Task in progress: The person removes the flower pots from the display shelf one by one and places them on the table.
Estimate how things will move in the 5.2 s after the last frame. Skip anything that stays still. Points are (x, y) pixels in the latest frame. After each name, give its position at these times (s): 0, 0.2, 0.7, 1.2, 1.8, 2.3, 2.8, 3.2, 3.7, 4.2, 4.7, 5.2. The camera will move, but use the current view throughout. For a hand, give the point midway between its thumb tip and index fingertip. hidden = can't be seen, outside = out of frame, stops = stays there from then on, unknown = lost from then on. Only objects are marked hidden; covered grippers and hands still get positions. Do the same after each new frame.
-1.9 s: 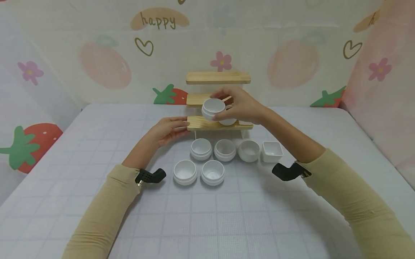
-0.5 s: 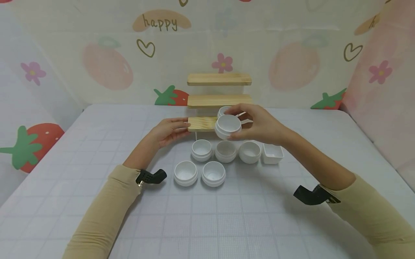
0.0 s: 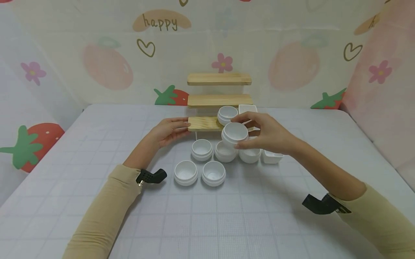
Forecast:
round white flower pot: (235, 135) (237, 140) (241, 151) (243, 160) (242, 168) (242, 173) stops
right hand: (230, 135) (232, 139) (235, 149) (237, 157) (236, 166) (236, 169) (235, 171) (235, 171) (238, 168) (240, 162) (241, 152) (241, 142)

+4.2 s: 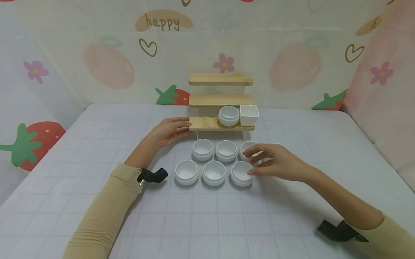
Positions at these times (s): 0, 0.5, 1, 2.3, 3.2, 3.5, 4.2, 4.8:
right hand: (241, 162) (242, 153) (242, 143) (237, 123) (234, 113) (232, 109) (229, 108) (226, 110)

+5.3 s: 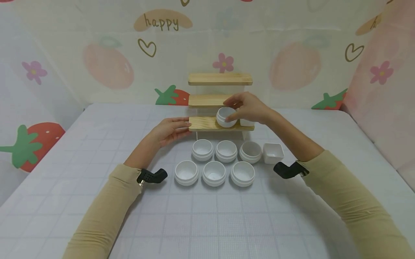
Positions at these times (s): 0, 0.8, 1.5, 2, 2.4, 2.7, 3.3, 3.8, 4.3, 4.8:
round white flower pot: (226, 117) (225, 118) (226, 116) (228, 111) (230, 109) (233, 110) (237, 114) (241, 118) (247, 122) (254, 128)
right hand: (222, 114) (219, 119) (220, 116) (221, 112) (223, 110) (225, 111) (229, 115) (233, 118) (238, 121) (244, 127)

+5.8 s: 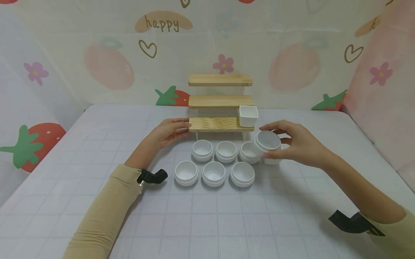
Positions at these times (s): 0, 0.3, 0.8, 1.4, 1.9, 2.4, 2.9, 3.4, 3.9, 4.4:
round white flower pot: (267, 144) (270, 150) (271, 160) (271, 168) (269, 174) stops
right hand: (256, 142) (258, 148) (259, 157) (260, 164) (259, 170) (258, 172) (258, 173) (259, 171) (262, 162) (263, 146)

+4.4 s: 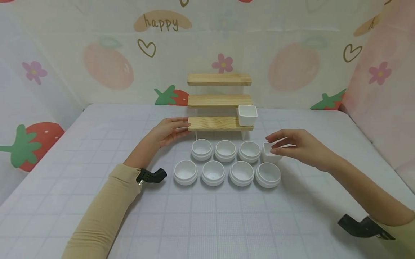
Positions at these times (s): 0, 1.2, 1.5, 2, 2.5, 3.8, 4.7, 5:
right hand: (262, 145) (258, 123) (257, 119) (253, 114) (248, 111) (242, 113) (245, 117) (248, 118)

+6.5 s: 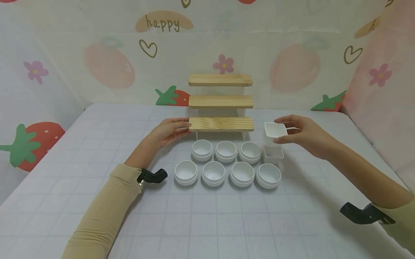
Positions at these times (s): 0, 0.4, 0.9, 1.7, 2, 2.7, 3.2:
square white flower pot: (276, 134) (283, 140) (288, 147) (294, 163) (294, 169) (293, 174) (293, 174)
right hand: (267, 131) (274, 136) (279, 143) (286, 159) (286, 165) stops

